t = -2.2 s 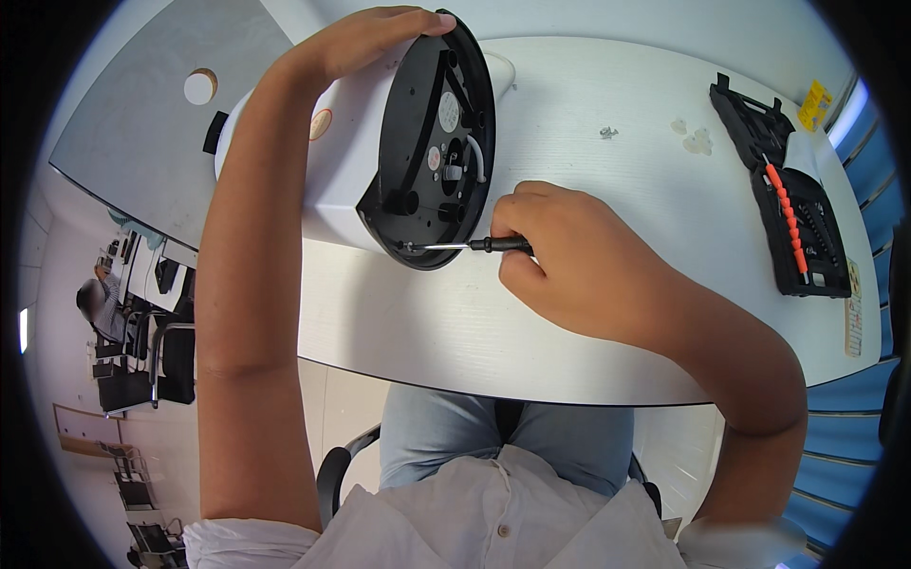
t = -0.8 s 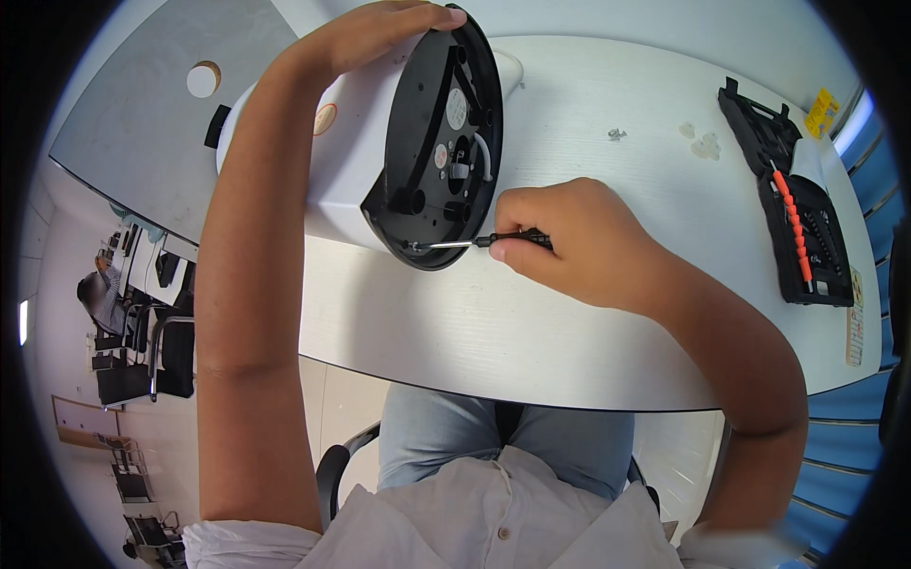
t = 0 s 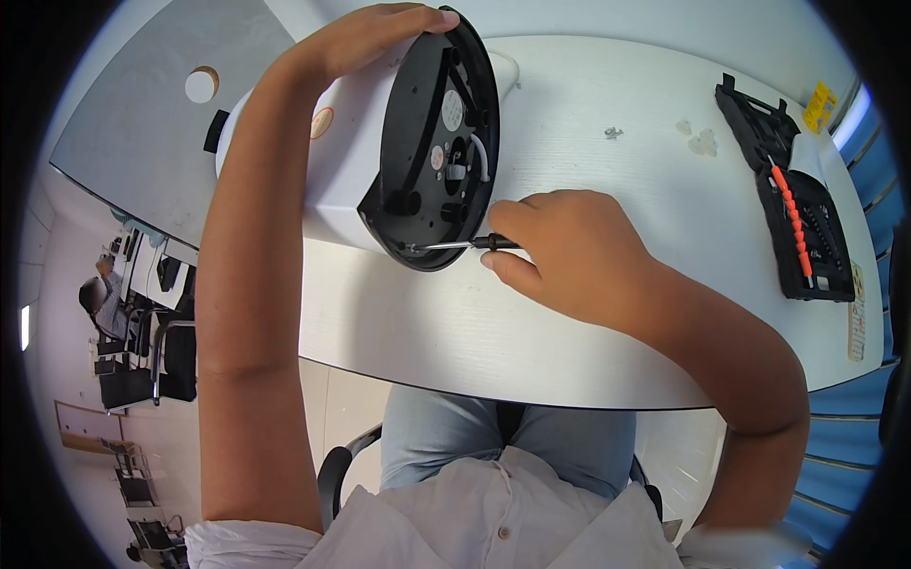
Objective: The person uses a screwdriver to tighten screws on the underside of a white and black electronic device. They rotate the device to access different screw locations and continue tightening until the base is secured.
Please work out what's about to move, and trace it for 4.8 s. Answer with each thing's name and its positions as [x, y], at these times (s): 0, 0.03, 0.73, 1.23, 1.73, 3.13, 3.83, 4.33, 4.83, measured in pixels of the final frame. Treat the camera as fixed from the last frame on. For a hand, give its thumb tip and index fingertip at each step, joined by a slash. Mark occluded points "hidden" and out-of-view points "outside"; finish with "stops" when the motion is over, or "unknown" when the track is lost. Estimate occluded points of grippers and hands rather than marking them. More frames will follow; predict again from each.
black-handled screwdriver: [490, 242] [491, 243] [491, 249] [498, 232] [455, 229] [608, 85] [490, 250] stops
right hand: [507, 251]/[517, 244] [508, 255]/[519, 247] [513, 254]/[511, 237] [493, 254]/[509, 246] [420, 250]/[442, 257] [608, 99]/[610, 107] [510, 251]/[521, 253] stops

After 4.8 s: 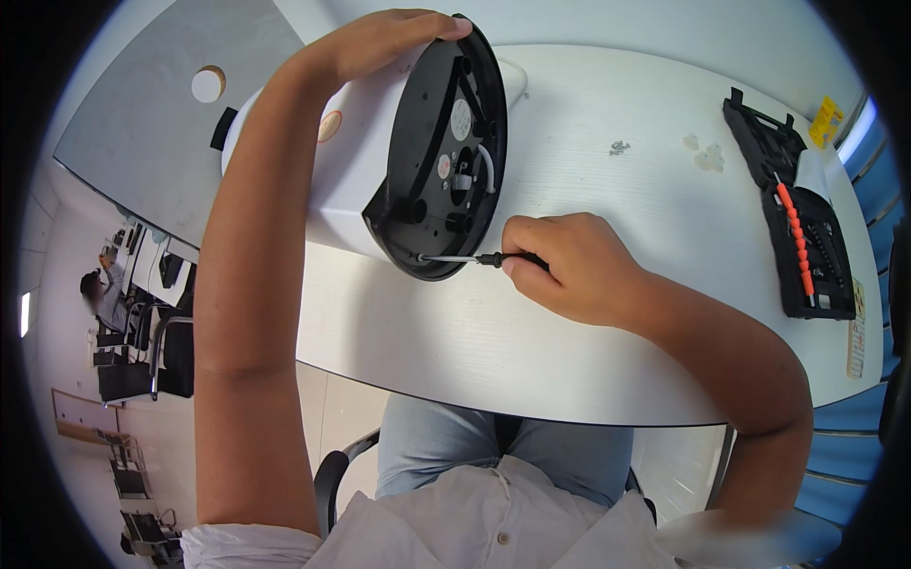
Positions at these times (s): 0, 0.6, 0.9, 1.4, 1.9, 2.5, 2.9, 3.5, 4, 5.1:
right hand: [514, 264]/[523, 262] [508, 276]/[516, 265] [522, 279]/[531, 278] [509, 268]/[518, 286] [504, 267]/[526, 294] [506, 282]/[531, 275] [503, 288]/[516, 300] [510, 281]/[523, 279] [505, 285]/[516, 280] [508, 283]/[526, 280]

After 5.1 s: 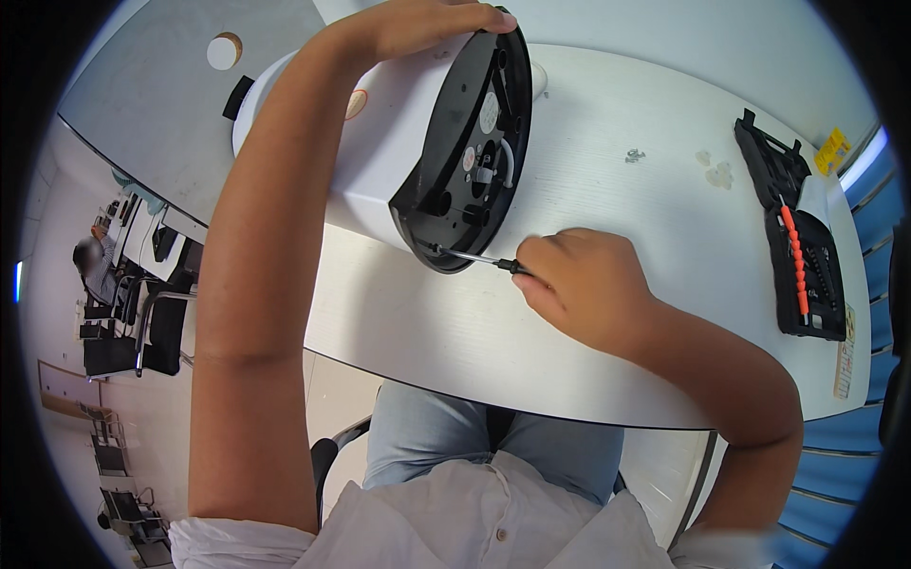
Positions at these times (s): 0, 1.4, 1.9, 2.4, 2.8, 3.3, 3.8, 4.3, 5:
right hand: [522, 278]/[540, 275] [525, 274]/[531, 268] [527, 271]/[533, 261] [531, 264]/[537, 257] [537, 268]/[536, 259] [533, 268]/[537, 259] [529, 270]/[538, 261] [534, 262]/[534, 259] [525, 276]/[529, 259]

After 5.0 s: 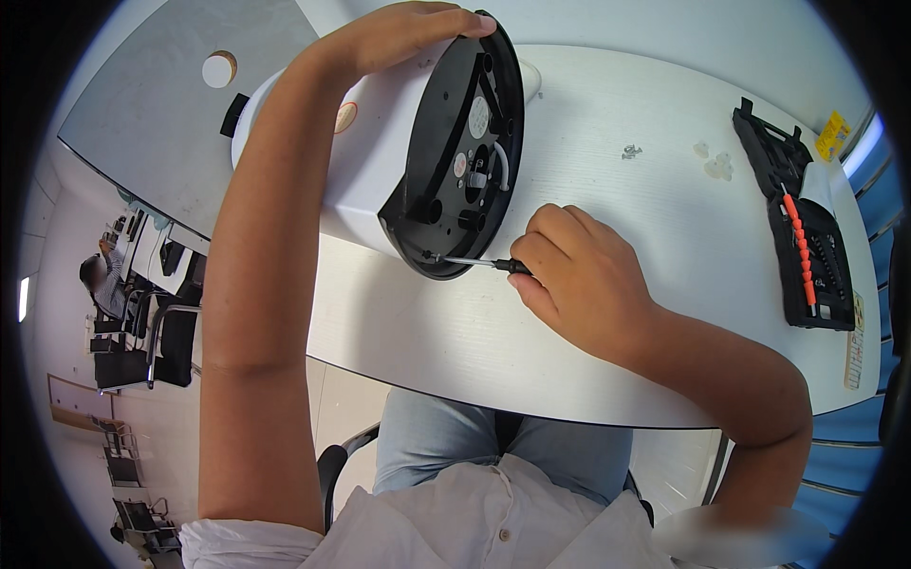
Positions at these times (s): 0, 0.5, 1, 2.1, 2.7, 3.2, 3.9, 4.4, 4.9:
white appliance with black base: [397, 142] [395, 144] [397, 143] [403, 138] [412, 137] [410, 142] [411, 141] [417, 135] [421, 134]
black-handled screwdriver: [508, 265] [509, 266] [488, 238] [633, 145] [541, 173] [541, 186] [533, 217] [524, 220] [521, 218]
left hand: [489, 23]/[466, 43] [496, 22]/[470, 44] [492, 35]/[473, 47] [483, 33]/[463, 45] [468, 25]/[437, 44] [459, 30]/[442, 35] [458, 27]/[440, 36] [452, 14]/[448, 34] [457, 12]/[450, 40]
right hand: [524, 278]/[527, 261] [521, 279]/[528, 260] [462, 266]/[482, 264] [631, 154]/[643, 155] [551, 190]/[563, 198] [562, 191]/[577, 204] [558, 220]/[583, 223] [548, 223]/[570, 228] [545, 220]/[565, 228]

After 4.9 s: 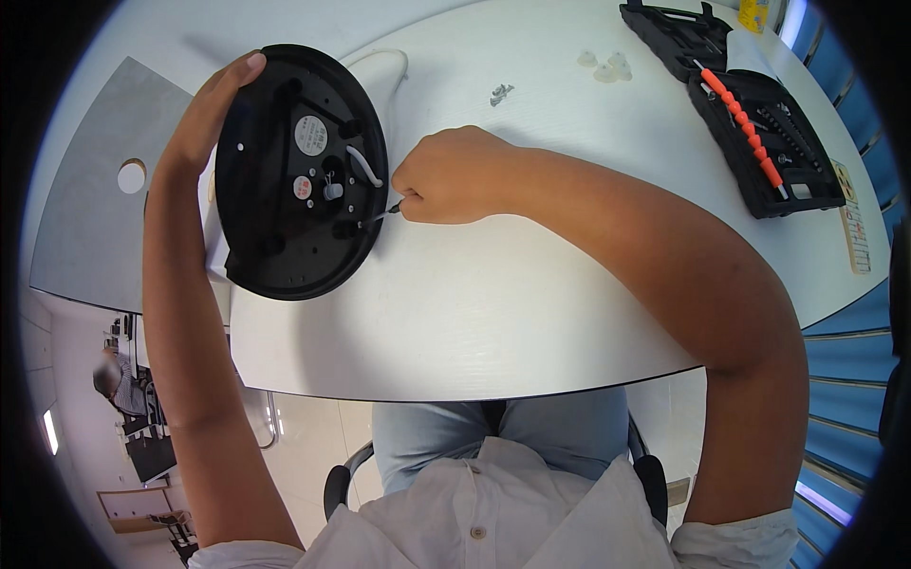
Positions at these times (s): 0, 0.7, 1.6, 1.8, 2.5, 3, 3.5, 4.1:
left hand: [258, 58]/[285, 74] [273, 46]/[296, 65] [270, 52]/[291, 70] stops
right hand: [419, 202]/[444, 201] [405, 214]/[427, 214] [413, 214]/[413, 205] [416, 215]/[420, 208] [413, 209]/[410, 202] [417, 214]/[417, 202] [415, 199]/[401, 193] [418, 198]/[408, 187]

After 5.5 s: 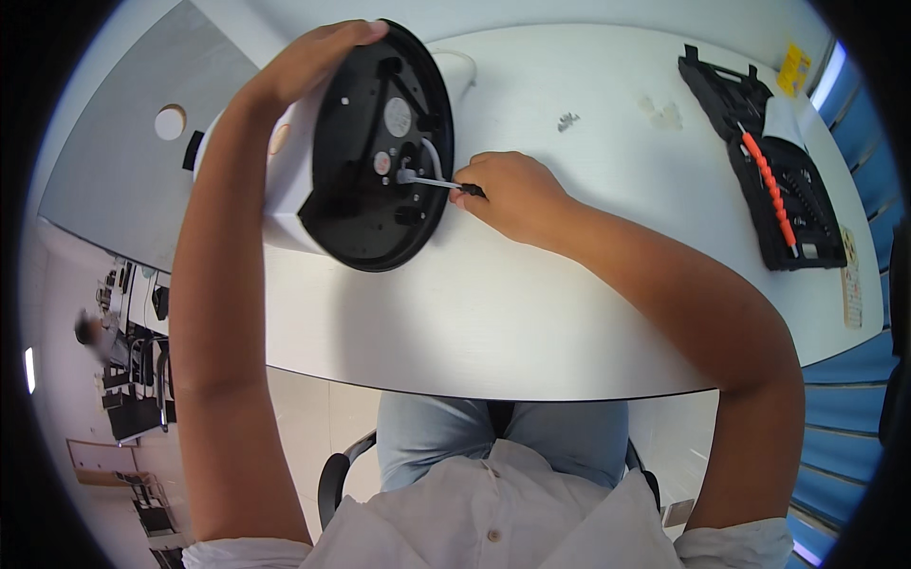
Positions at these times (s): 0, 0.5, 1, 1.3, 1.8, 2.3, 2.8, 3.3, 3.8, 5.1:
white appliance with black base: [339, 148] [340, 149] [342, 148] [339, 146] [347, 154] [339, 185] [337, 174] [345, 155] [333, 189] [324, 179]
black-handled screwdriver: [464, 188] [443, 201] [437, 198] [564, 106] [537, 92] [472, 140] [466, 154] [491, 123] [465, 153] [484, 159]
left hand: [380, 30]/[382, 44] [392, 32]/[390, 44] [385, 30]/[382, 40] [381, 32]/[377, 43] [358, 39]/[365, 53] [317, 92]/[339, 70] [334, 71]/[345, 58] [370, 40]/[369, 48] [312, 104]/[333, 73] [243, 183]/[252, 101]
right hand: [460, 197]/[468, 196] [441, 217]/[449, 213] [451, 207]/[457, 197] [575, 122]/[579, 124] [552, 108]/[554, 104] [453, 175]/[470, 142] [455, 171]/[471, 141] [468, 141]/[492, 120] [446, 183]/[464, 158] [462, 173]/[470, 146]

